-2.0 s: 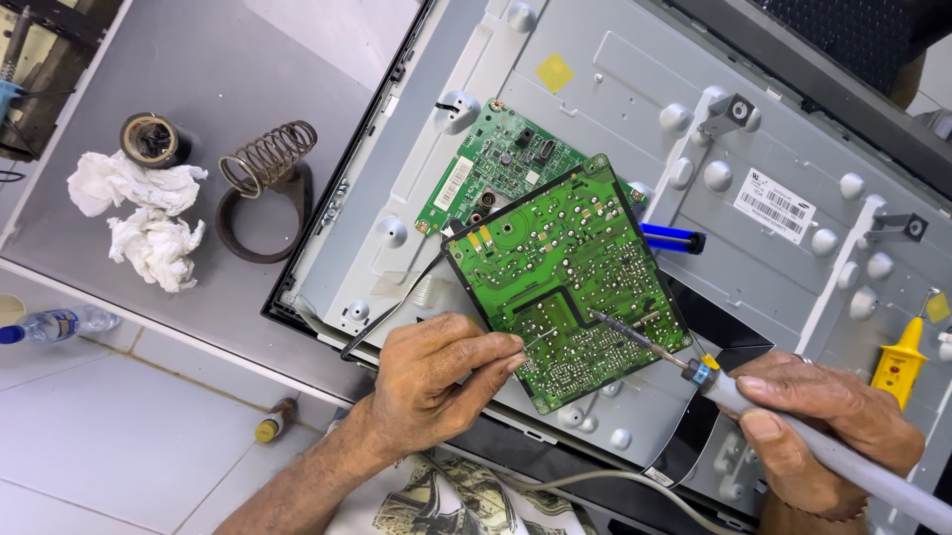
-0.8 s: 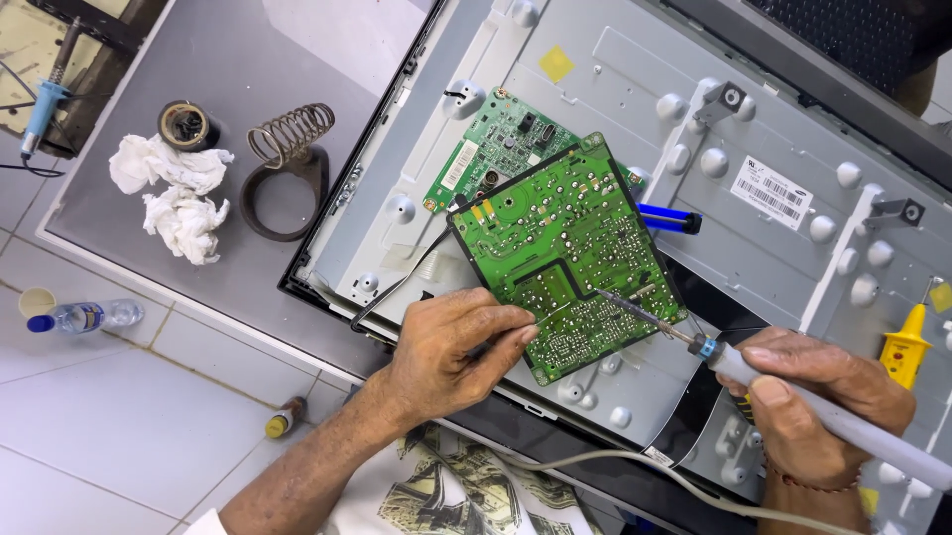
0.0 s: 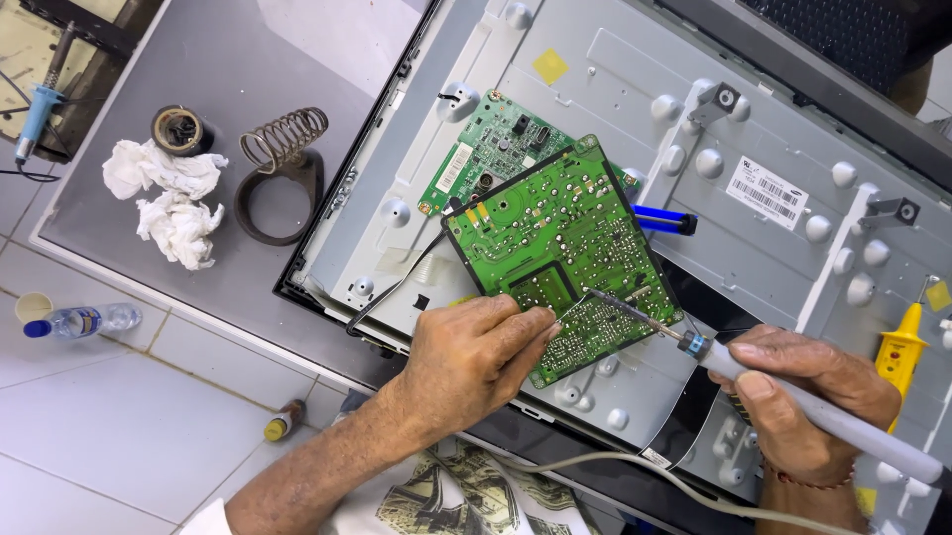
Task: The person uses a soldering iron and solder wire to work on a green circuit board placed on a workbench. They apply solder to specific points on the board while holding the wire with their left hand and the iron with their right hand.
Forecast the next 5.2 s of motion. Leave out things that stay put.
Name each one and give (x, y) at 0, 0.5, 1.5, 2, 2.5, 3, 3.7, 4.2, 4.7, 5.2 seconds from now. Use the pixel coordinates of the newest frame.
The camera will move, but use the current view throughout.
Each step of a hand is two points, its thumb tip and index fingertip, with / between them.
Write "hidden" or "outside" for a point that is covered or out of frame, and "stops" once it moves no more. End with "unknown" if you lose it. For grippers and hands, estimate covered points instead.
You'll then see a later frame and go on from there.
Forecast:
left hand: (554, 328)/(548, 322) (558, 322)/(552, 317) (553, 321)/(551, 316) (553, 321)/(552, 315) (551, 325)/(550, 318) (540, 336)/(537, 326) (543, 327)/(538, 317) (554, 324)/(550, 317) (561, 319)/(544, 331) (562, 318)/(534, 341)

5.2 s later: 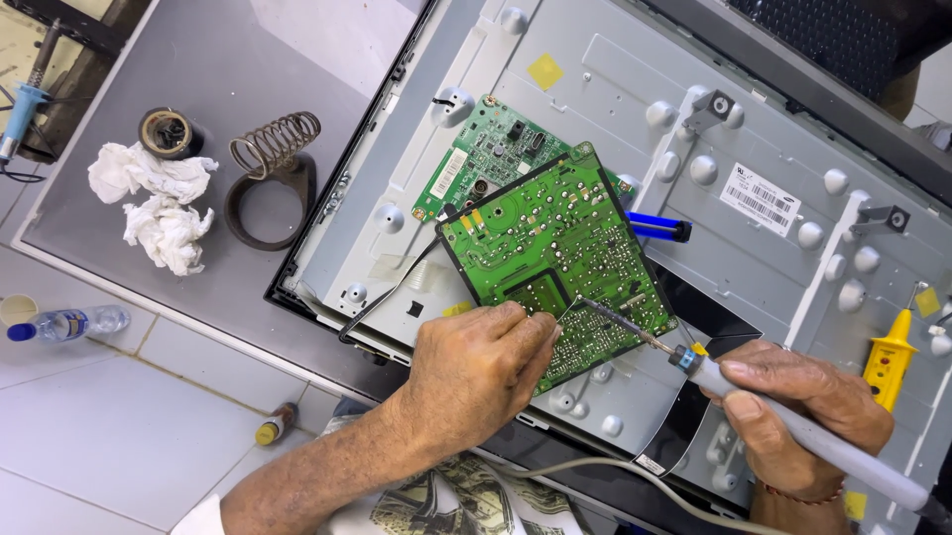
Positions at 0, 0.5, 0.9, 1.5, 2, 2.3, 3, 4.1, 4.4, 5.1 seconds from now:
thin solder wire: (567, 311) (566, 310) (541, 325) hidden hidden hidden hidden hidden hidden hidden
left hand: (556, 327)/(528, 349) (553, 330)/(539, 338) (524, 345)/(521, 338) (475, 294)/(440, 283) (450, 275)/(464, 250) (475, 281)/(471, 246) (472, 274)/(444, 221) (477, 275)/(448, 217) (476, 274)/(449, 220) (436, 296)/(429, 258)

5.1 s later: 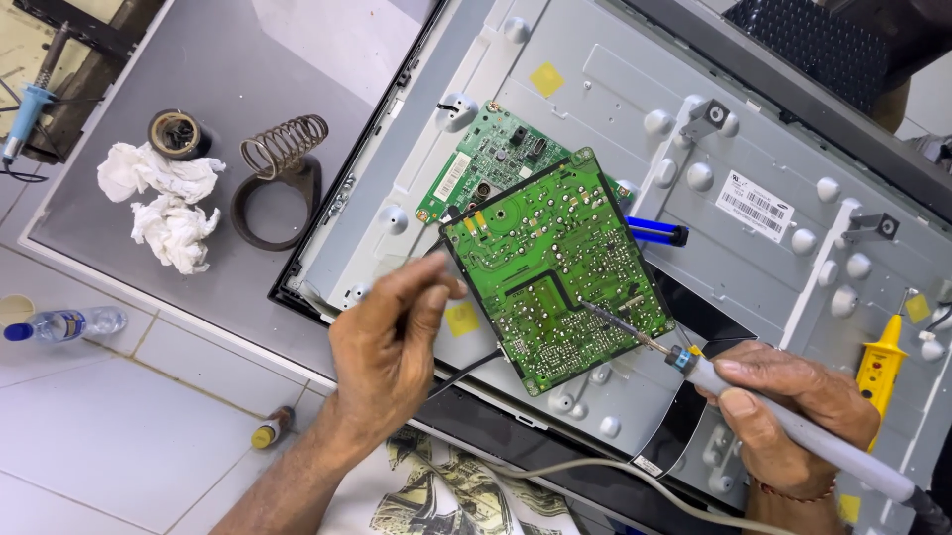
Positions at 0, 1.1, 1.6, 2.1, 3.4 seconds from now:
left hand: (443, 294)/(436, 258) (554, 337)/(548, 332) stops

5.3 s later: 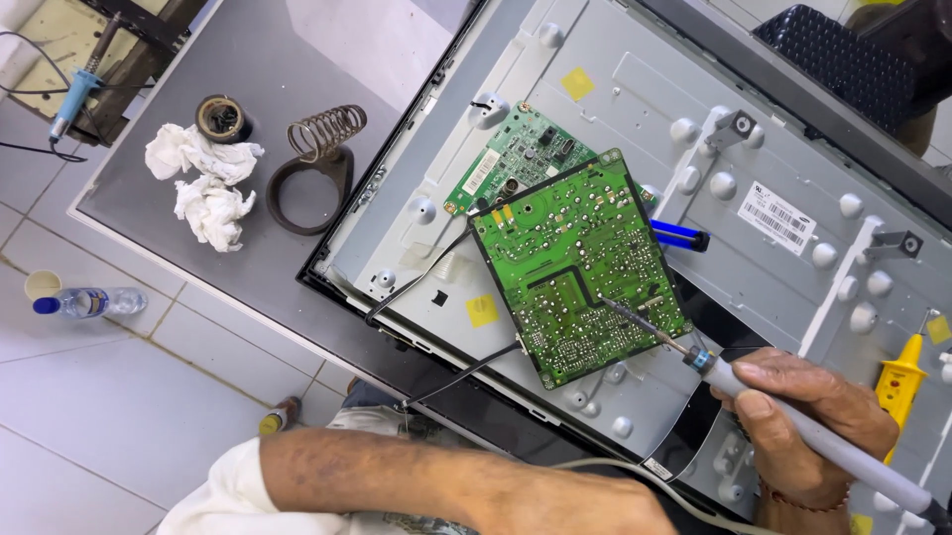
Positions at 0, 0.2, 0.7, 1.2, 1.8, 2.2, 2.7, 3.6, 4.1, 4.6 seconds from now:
grey-handled soldering iron: (760, 403) (758, 403) (759, 403) (760, 402) (809, 411) (827, 394) (772, 372) (753, 363) stops
thin solder wire: hidden hidden (412, 290) (410, 292) (467, 292) (525, 286) (560, 275) (577, 270) stops
left hand: outside outside (403, 304)/(430, 269) (393, 284)/(409, 233) (441, 310)/(447, 303) (502, 306)/(502, 298) (544, 287)/(544, 282) (559, 283)/(559, 276) stops
right hand: (746, 391)/(749, 365) (743, 392)/(748, 367) (744, 393)/(747, 369) (750, 390)/(750, 367) (807, 402)/(813, 379) (836, 401)/(820, 361) (767, 364)/(766, 334) (741, 356)/(745, 329) stops

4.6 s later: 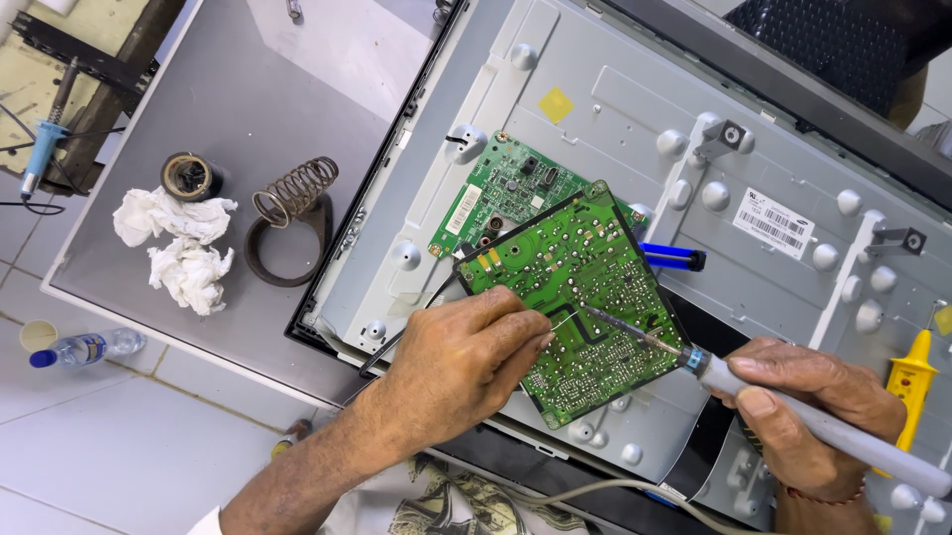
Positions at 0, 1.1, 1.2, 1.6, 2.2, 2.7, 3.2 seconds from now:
left hand: (545, 334)/(543, 327) (449, 290)/(445, 280) (451, 293)/(448, 281) (463, 296)/(459, 289) stops

